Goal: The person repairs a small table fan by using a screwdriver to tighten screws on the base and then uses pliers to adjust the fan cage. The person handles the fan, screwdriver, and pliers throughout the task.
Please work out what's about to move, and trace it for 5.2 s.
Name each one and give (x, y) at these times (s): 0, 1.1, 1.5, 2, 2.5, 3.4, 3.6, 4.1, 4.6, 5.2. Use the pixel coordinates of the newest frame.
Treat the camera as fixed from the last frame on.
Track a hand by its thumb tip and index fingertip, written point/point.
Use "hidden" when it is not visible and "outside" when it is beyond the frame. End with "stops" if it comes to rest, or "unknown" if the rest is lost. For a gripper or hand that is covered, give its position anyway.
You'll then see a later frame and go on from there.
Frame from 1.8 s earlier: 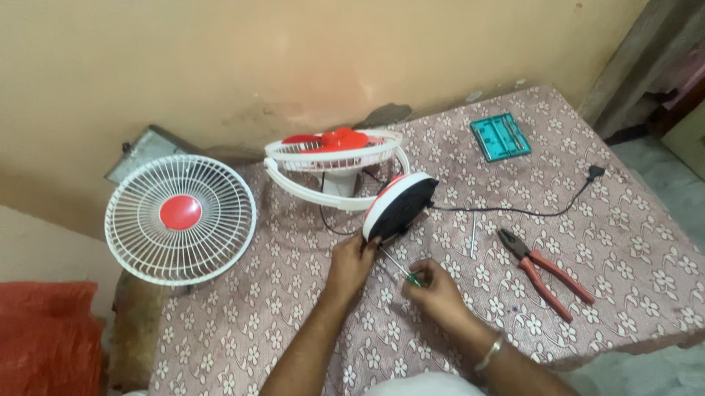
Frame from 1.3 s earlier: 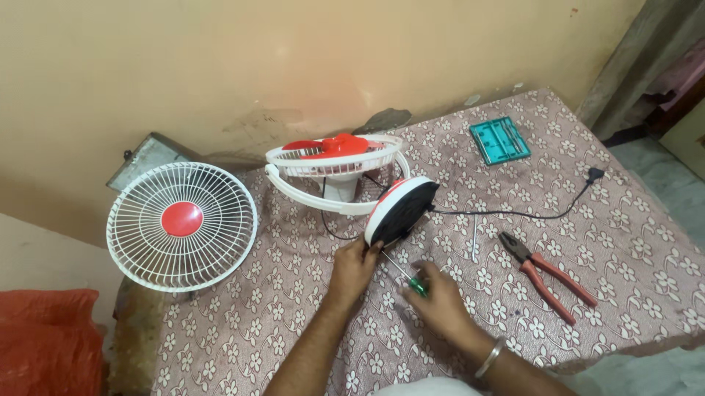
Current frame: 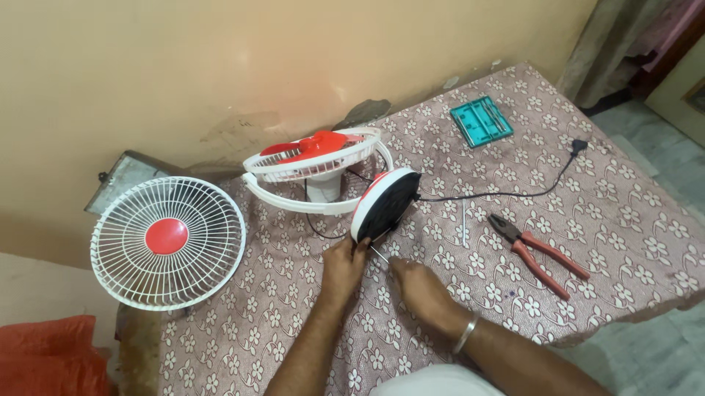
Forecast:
white table fan with red blades: (333, 179) (332, 179) (328, 182) (331, 182) (329, 180) (325, 178) (319, 185) (308, 197) (300, 207) (304, 206)
green-handled screwdriver: (384, 259) (439, 249) (474, 237) (473, 242) (472, 249) stops
left hand: (366, 239)/(362, 238) (369, 241)/(365, 233) (366, 244)/(359, 236) (369, 244)/(349, 222) (363, 237)/(362, 225) (364, 228)/(351, 203) (359, 247)/(344, 216) (356, 271)/(328, 244) (354, 264)/(329, 234) (355, 273)/(324, 238)
right hand: (399, 274)/(392, 267) (443, 269)/(440, 252) (477, 255)/(479, 242) (414, 197)/(420, 176) (410, 180)/(414, 170) (385, 196)/(392, 180) (392, 186)/(400, 166) (371, 221)/(380, 204) (361, 240)/(370, 217) (352, 196)/(366, 199)

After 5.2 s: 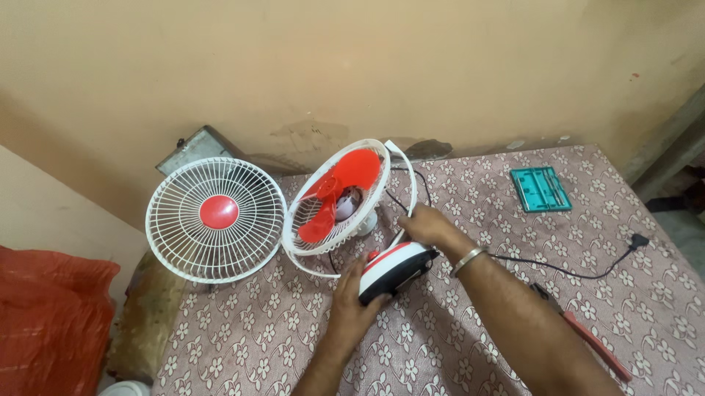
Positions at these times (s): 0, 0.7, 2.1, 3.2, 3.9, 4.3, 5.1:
white table fan with red blades: (352, 213) (380, 213) (399, 216) (394, 198) (396, 197) (394, 200) (390, 191)
left hand: (386, 292)/(367, 249) (391, 340)/(366, 311) (305, 178)/(336, 180) (321, 245)/(300, 184) (326, 231)/(310, 199) (321, 228)/(297, 191) (282, 169)/(301, 182)
right hand: (398, 218)/(408, 224) (439, 249)/(434, 240) (436, 260)/(437, 244) (487, 218)/(494, 179) (462, 219)/(485, 191) (472, 203)/(491, 161) (501, 162)/(477, 166)

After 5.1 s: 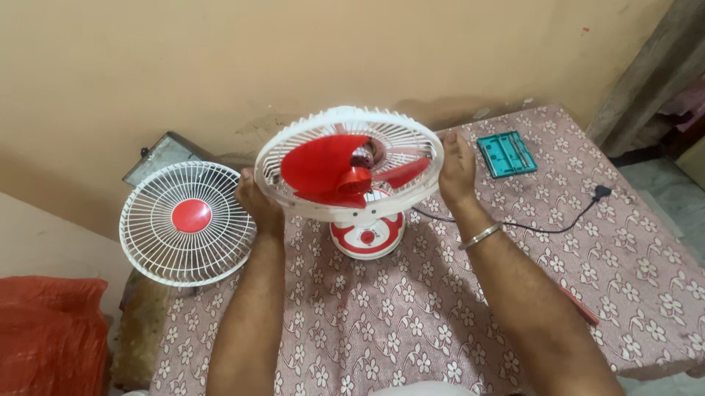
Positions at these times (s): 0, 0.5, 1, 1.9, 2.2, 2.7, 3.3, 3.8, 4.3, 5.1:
left hand: (244, 171)/(267, 181) (239, 187)/(253, 169) (251, 186)/(252, 178) (253, 182)/(255, 173) (258, 186)/(264, 186) (269, 214)/(271, 213) (274, 212)/(271, 210) (287, 214)/(270, 208) (290, 224)/(268, 211) (285, 213)/(268, 211)
right hand: (452, 131)/(433, 138) (450, 138)/(431, 133) (442, 143)/(444, 140) (419, 148)/(420, 135) (424, 129)/(420, 131) (421, 136)/(428, 126) (424, 149)/(437, 126) (427, 147)/(442, 129) stops

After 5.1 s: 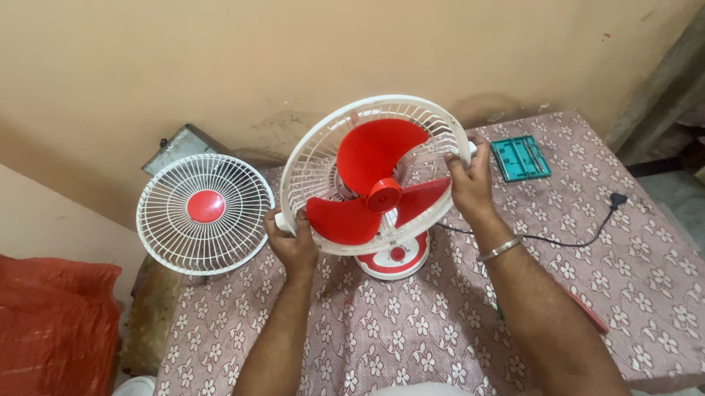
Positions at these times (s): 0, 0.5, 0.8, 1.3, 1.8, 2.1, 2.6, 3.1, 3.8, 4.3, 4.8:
left hand: (302, 210)/(285, 207) (299, 209)/(281, 206) (298, 214)/(284, 208) (298, 218)/(284, 211) (302, 217)/(286, 212) (295, 225)/(283, 208) (287, 224)/(283, 208) (280, 224)/(283, 208) (294, 232)/(297, 215) (287, 241)/(280, 230) (293, 243)/(290, 238)
right hand: (450, 152)/(464, 135) (450, 147)/(456, 121) (445, 214)/(450, 202) (445, 174)/(438, 176) (478, 141)/(467, 134) (441, 142)/(450, 125) (436, 136)/(444, 134) (434, 171)/(448, 154) (381, 247)/(359, 220) (318, 228)/(312, 221) (318, 222)/(315, 220)

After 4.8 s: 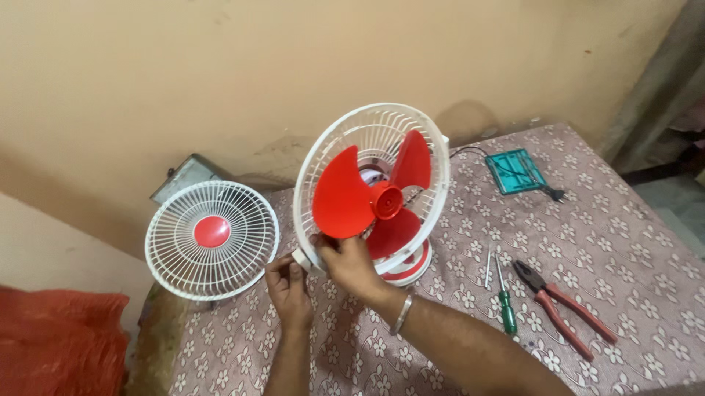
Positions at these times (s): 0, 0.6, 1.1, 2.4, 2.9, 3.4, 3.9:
left hand: (294, 266)/(291, 261) (292, 263)/(292, 259) (299, 263)/(298, 257) (322, 265)/(301, 245) (326, 270)/(300, 250) (325, 273)/(301, 253) (329, 268)/(299, 249)
right hand: (318, 244)/(314, 242) (322, 240)/(319, 239) (325, 239)/(321, 241) (411, 272)/(408, 266) (391, 251)/(397, 255) (381, 243)/(426, 210) (379, 243)/(416, 216)

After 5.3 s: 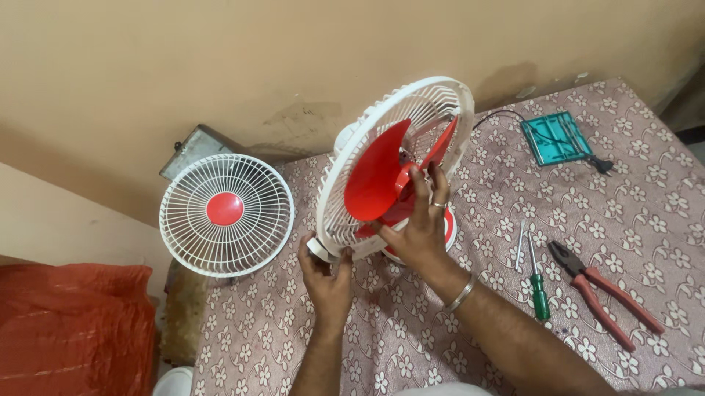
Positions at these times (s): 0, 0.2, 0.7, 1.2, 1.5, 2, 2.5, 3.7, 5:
red-handled pliers: (597, 289) (597, 289) (606, 289) (592, 272) (535, 275) (385, 271) (370, 265) (369, 265) (364, 264)
left hand: (346, 252)/(311, 231) (350, 251)/(315, 230) (349, 252)/(308, 229) (350, 252)/(312, 230) (349, 252)/(314, 230) (342, 253)/(321, 233) (344, 255)/(319, 232) (345, 260)/(321, 235) (324, 254)/(319, 235)
right hand: (369, 222)/(414, 167) (374, 227)/(421, 169) (548, 268)/(568, 253) (596, 278)/(606, 272) (539, 285)/(527, 282) (386, 285)/(385, 287) (376, 280)/(379, 274) (374, 282)/(377, 276) (367, 278)/(370, 266)

